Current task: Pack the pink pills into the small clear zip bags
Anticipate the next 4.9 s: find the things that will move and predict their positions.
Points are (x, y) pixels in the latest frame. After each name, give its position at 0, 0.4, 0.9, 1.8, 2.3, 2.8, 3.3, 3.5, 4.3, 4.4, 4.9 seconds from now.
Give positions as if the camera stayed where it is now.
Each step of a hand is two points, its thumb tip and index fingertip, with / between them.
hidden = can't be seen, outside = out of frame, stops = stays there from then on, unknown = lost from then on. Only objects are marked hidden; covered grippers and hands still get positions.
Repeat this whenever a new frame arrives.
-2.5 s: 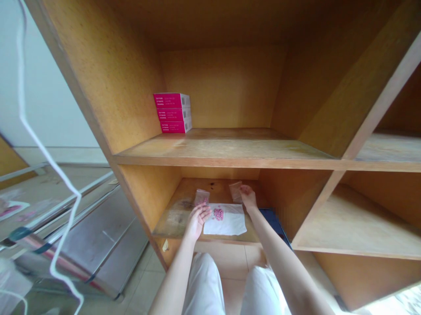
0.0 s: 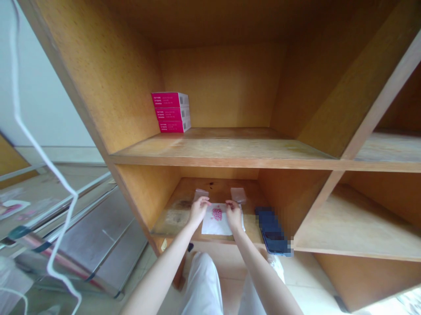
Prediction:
small clear zip bag: (201, 194) (201, 194) (201, 197) (196, 188) (206, 198) (202, 208) (199, 209) stops
left hand: (207, 205)/(209, 201) (206, 206)/(204, 199) (206, 202)/(203, 202) (193, 190)/(190, 190) (198, 200)/(195, 199) (195, 209)/(189, 208) (197, 216)/(197, 215) (199, 214)/(198, 216) (196, 215)/(196, 217) stops
right hand: (229, 206)/(226, 202) (229, 206)/(226, 202) (229, 206)/(226, 202) (229, 206)/(227, 202) (225, 205)/(222, 202) (214, 206)/(211, 208) (204, 211)/(202, 213) (203, 212)/(200, 216) stops

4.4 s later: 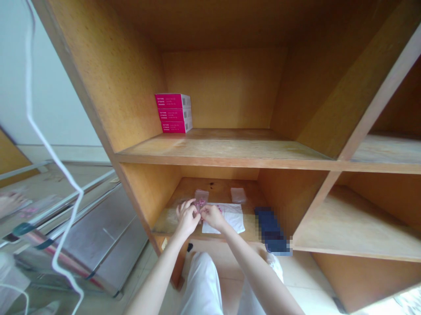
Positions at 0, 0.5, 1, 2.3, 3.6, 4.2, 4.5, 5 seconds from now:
left hand: (197, 214)/(197, 216) (195, 213)/(196, 216) (196, 211)/(196, 214) (203, 209)/(205, 212) (206, 216)/(208, 207) (203, 213)/(202, 205) stops
right hand: (204, 214)/(199, 218) (203, 213)/(200, 215) (203, 212)/(200, 213) (203, 214)/(204, 221) (205, 212)/(201, 206) (208, 211)/(206, 209) (220, 197)/(218, 197) (232, 199)/(225, 195)

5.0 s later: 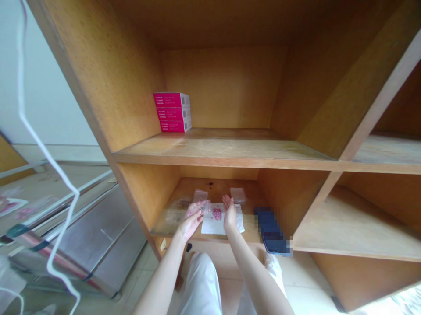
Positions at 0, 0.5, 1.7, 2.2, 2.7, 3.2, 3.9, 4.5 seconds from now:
small clear zip bag: (200, 208) (203, 208) (215, 206) (217, 206) (218, 204) (218, 204) (206, 204) (199, 207)
left hand: (201, 212)/(200, 204) (206, 212)/(206, 204) (221, 215)/(220, 206) (224, 215)/(221, 206) (226, 215)/(223, 205) (226, 213)/(222, 204) (211, 207)/(210, 200) (202, 212)/(201, 204)

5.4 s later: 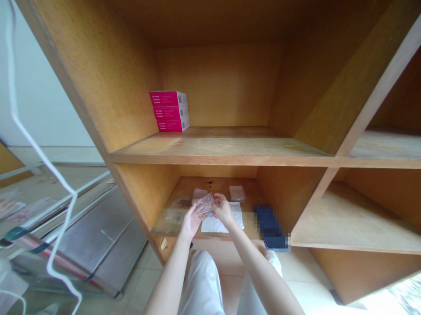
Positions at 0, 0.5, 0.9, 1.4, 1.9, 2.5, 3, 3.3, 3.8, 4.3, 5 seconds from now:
small clear zip bag: (205, 205) (207, 204) (209, 209) (208, 212) (209, 214) (210, 220) (210, 218) (210, 222) stops
left hand: (197, 204)/(202, 199) (197, 205)/(201, 200) (206, 210)/(207, 207) (206, 210)/(206, 209) (206, 210)/(205, 209) (207, 211)/(208, 210) (206, 210)/(208, 209) (207, 211)/(208, 210) stops
right hand: (213, 205)/(214, 196) (218, 201)/(218, 193) (218, 203)/(216, 195) (215, 208)/(212, 200) (214, 208)/(216, 211) (212, 210)/(212, 212) (214, 208)/(212, 210) (214, 209)/(213, 211) (211, 212)/(209, 213) (209, 212)/(210, 214) (214, 206)/(214, 214)

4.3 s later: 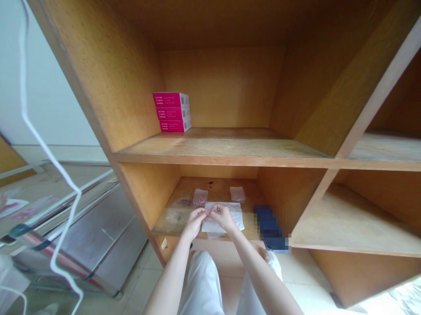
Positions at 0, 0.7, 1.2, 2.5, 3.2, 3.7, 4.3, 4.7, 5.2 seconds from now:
small clear zip bag: (212, 223) (212, 222) (207, 211) hidden (238, 192) stops
left hand: (209, 212)/(210, 213) (209, 210)/(212, 211) (204, 207)/(208, 205) (201, 207)/(204, 203) (201, 208)/(203, 205) (204, 205)/(204, 196) (201, 198)/(202, 199) (190, 190)/(189, 192) (196, 201)/(194, 203)

